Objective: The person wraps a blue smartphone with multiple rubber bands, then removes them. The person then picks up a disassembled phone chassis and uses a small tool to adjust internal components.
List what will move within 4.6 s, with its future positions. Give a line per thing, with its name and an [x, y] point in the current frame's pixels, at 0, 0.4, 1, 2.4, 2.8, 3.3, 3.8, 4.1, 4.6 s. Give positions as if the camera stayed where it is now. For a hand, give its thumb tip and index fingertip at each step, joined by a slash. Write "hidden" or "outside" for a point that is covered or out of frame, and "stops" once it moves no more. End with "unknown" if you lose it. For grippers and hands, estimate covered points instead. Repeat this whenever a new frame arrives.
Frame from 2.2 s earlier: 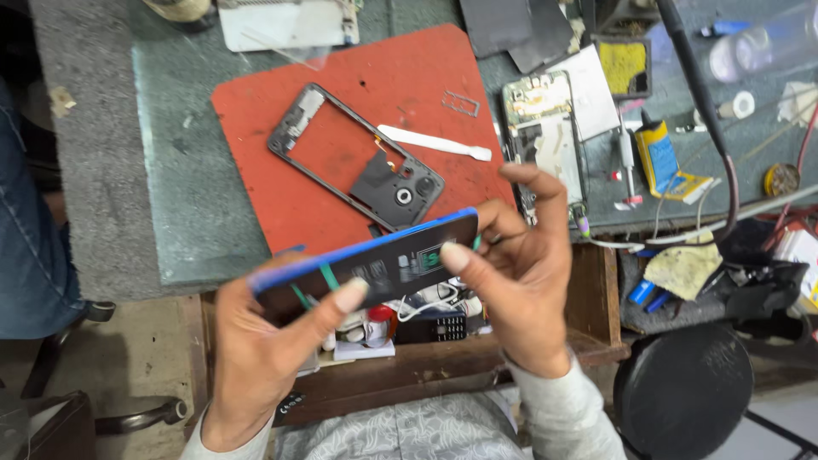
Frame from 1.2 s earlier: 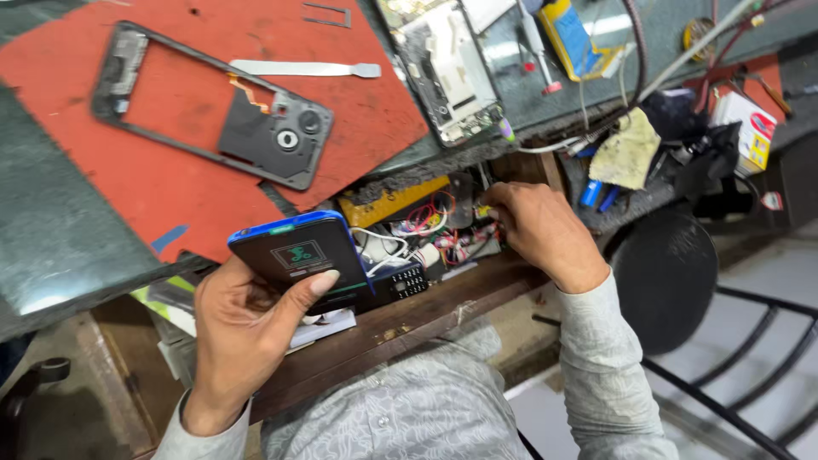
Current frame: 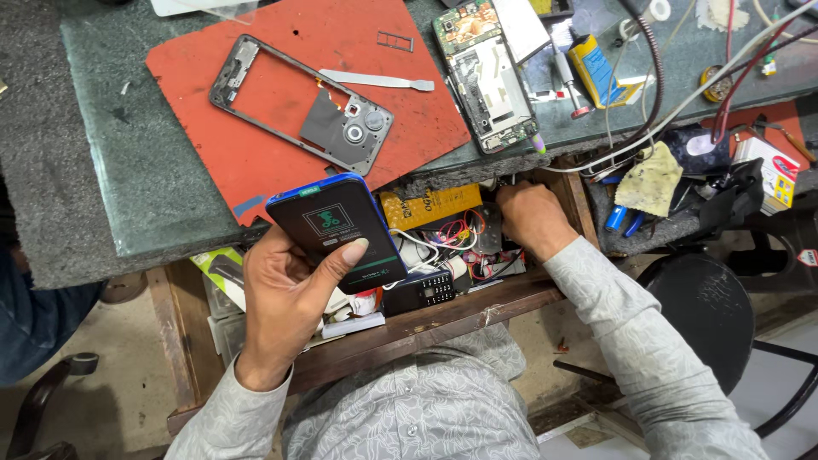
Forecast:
blue smartphone: [339, 235] [334, 234] [337, 237] [378, 270] [364, 249] [362, 245] [350, 234] [341, 230] [335, 227]
left hand: [356, 250]/[347, 226] [352, 248]/[342, 224] [354, 252]/[349, 226] [384, 290]/[392, 247] [374, 264]/[375, 237] [377, 259]/[374, 233] [366, 248]/[360, 229] [358, 244]/[354, 221] [353, 240]/[346, 218]
right hand: [508, 213]/[510, 203] [509, 213]/[504, 207] [494, 252]/[493, 231] [424, 256]/[419, 239] [454, 241]/[457, 217] [458, 240]/[452, 231] [442, 248]/[440, 233] [461, 232]/[460, 212] [533, 314]/[590, 284]

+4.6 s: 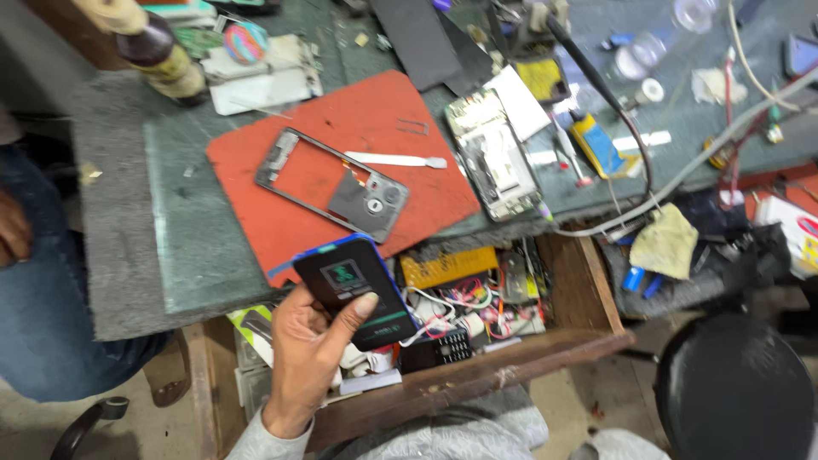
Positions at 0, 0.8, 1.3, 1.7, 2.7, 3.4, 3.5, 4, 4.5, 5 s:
blue smartphone: [354, 290] [279, 274] [322, 181] [333, 185] [403, 234] [402, 232] [402, 231] [399, 234] [406, 242] [403, 239]
dark grey phone midframe: [331, 185] [325, 190] [380, 121] stops
left hand: [369, 302]/[364, 282] [302, 280]/[284, 239] [332, 190]/[317, 154] [350, 184]/[337, 154] [411, 247]/[403, 217] [407, 247]/[398, 221] [406, 246]/[398, 220] [407, 246]/[397, 222] [413, 255]/[404, 226] [411, 252]/[397, 226]
right hand: [515, 388]/[553, 365] [361, 247]/[374, 165] [384, 180]/[428, 107] [424, 169]/[429, 145] [431, 199]/[432, 182] [467, 202]/[447, 189] [466, 202]/[449, 189] [451, 207]/[445, 192] [449, 199]/[442, 190] [453, 190]/[439, 189]

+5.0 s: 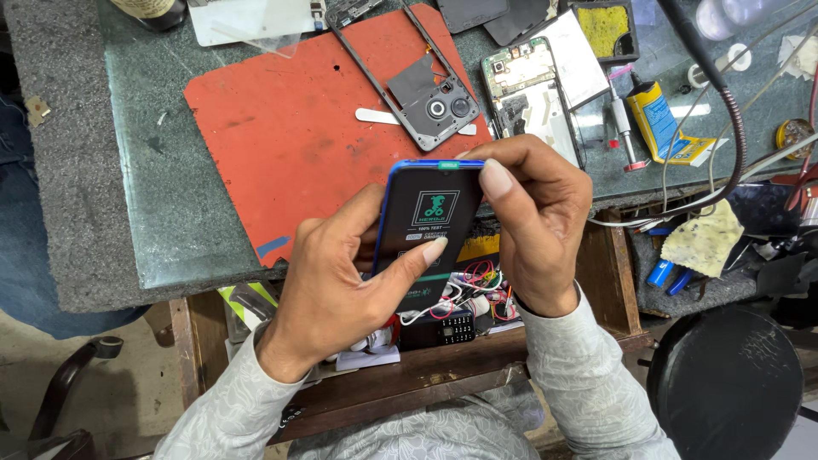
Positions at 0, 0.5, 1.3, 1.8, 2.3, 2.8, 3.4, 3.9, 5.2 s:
blue smartphone: [424, 231] [426, 230] [431, 228] [448, 248] [445, 244] [443, 249] [437, 250] [412, 228] [328, 175]
left hand: [435, 249]/[419, 214] [434, 244]/[416, 218] [434, 255]/[429, 211] [429, 271]/[443, 240] [446, 277]/[446, 244] [450, 272]/[443, 233] [446, 269]/[441, 235] [413, 236]/[413, 193] [342, 174]/[331, 150]
right hand: [494, 175]/[474, 170] [507, 169]/[475, 162] [482, 211]/[482, 190] [462, 258]/[466, 217] [470, 238]/[471, 202] [464, 204]/[457, 176] [461, 203]/[453, 167] [467, 190]/[456, 124] [382, 253]/[395, 148]

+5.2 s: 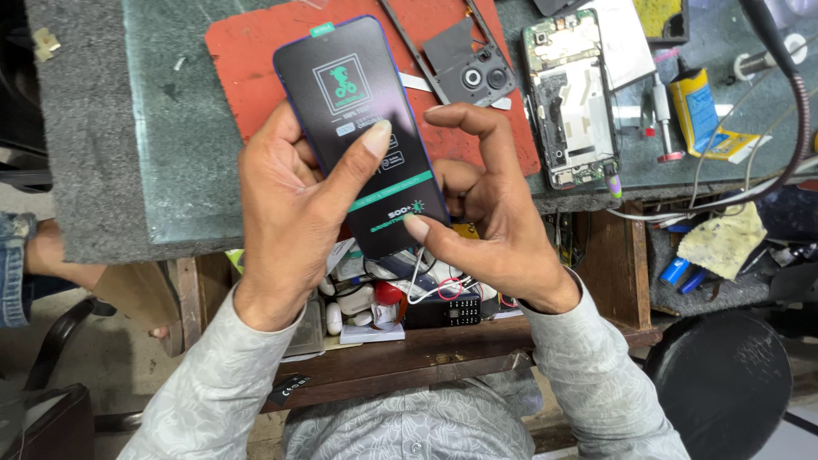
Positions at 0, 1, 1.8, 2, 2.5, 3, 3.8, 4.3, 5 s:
blue smartphone: [360, 135] [390, 150] [484, 274] [484, 270] [475, 300] [473, 331] [496, 337] [452, 224] [495, 267]
pink rubber band: hidden hidden hidden hidden hidden [545, 238] [532, 307] [421, 143] [513, 256]
left hand: [378, 135]/[366, 108] [412, 163]/[401, 129] [478, 293]/[498, 243] [474, 285]/[496, 235] [474, 323]/[507, 274] [467, 341]/[464, 270] [480, 347]/[489, 248] [459, 232]/[439, 179] [448, 255]/[470, 236]
right hand: [410, 224]/[433, 113] [514, 270]/[506, 257] [535, 260]/[543, 241] [540, 258]/[552, 238] [573, 308]/[571, 302] [580, 331]/[529, 255] [557, 337]/[521, 290] [510, 291]/[505, 248] [532, 307]/[538, 260]

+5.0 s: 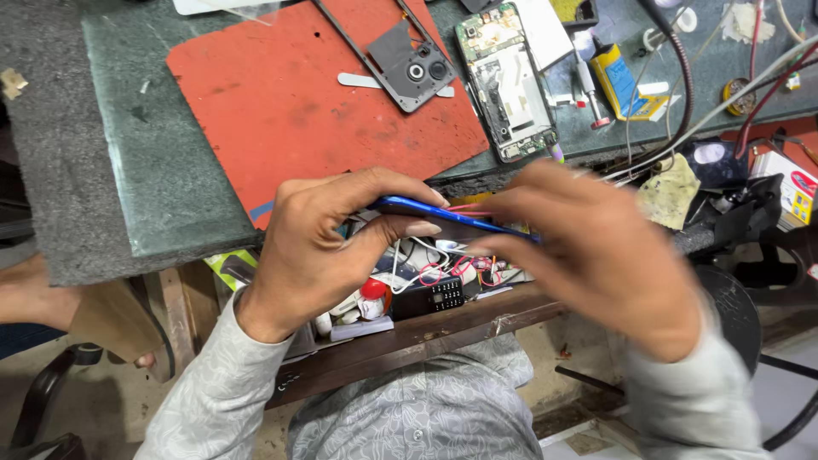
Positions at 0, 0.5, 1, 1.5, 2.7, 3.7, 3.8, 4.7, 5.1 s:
blue smartphone: [450, 220] [454, 207] [449, 167] [413, 141] [379, 47] [441, 215] [430, 261] [404, 216] [427, 220]
pink rubber band: [464, 208] [551, 228] [629, 158] [602, 178] [377, 118] [346, 201] [382, 239] [395, 219] [425, 201]
left hand: [409, 217]/[424, 195] [407, 210]/[426, 180] [398, 187]/[412, 150] [347, 161]/[370, 129] [250, 80]/[238, 66] [271, 196]/[296, 151] [320, 225]/[336, 193] [360, 190]/[377, 167] [421, 261]/[415, 170]
right hand: [487, 251]/[486, 210] [636, 322]/[630, 268] [683, 193]/[691, 146] [665, 293]/[661, 245] [505, 232]/[484, 205] [520, 205]/[499, 147] [602, 192]/[567, 112] [455, 284]/[449, 268] [462, 298]/[491, 285]

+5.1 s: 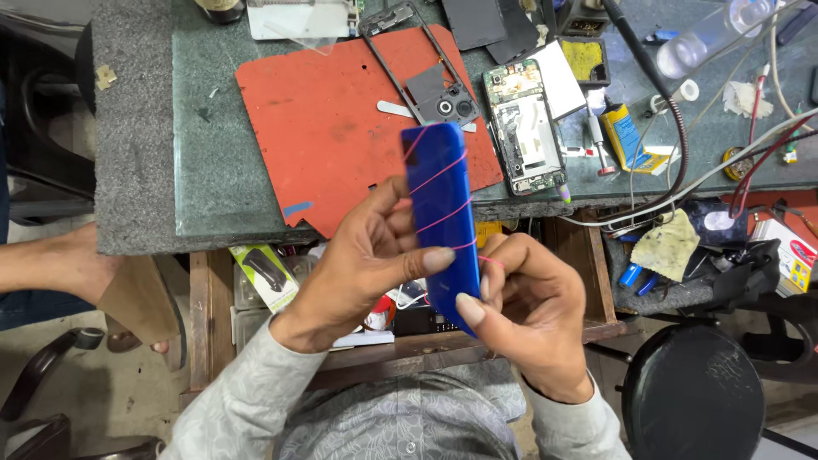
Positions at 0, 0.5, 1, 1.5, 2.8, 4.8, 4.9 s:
blue smartphone: [444, 227] [356, 191] [406, 233] [413, 257] [231, 157] [432, 367] [437, 398]
pink rubber band: [444, 211] [330, 209] [405, 249] [408, 276] [230, 186] hidden hidden
orange rubber band: hidden hidden hidden hidden [399, 232] [595, 304] [591, 292]
left hand: [436, 256]/[438, 183] [373, 221]/[361, 172] [413, 242]/[409, 196] [414, 241]/[416, 217] [241, 142]/[197, 108] [344, 337]/[390, 333] [360, 362]/[380, 357]
right hand: [466, 303]/[494, 294] [582, 248]/[571, 227] [546, 264]/[537, 250] [514, 265]/[508, 263] [571, 358]/[574, 323] unknown

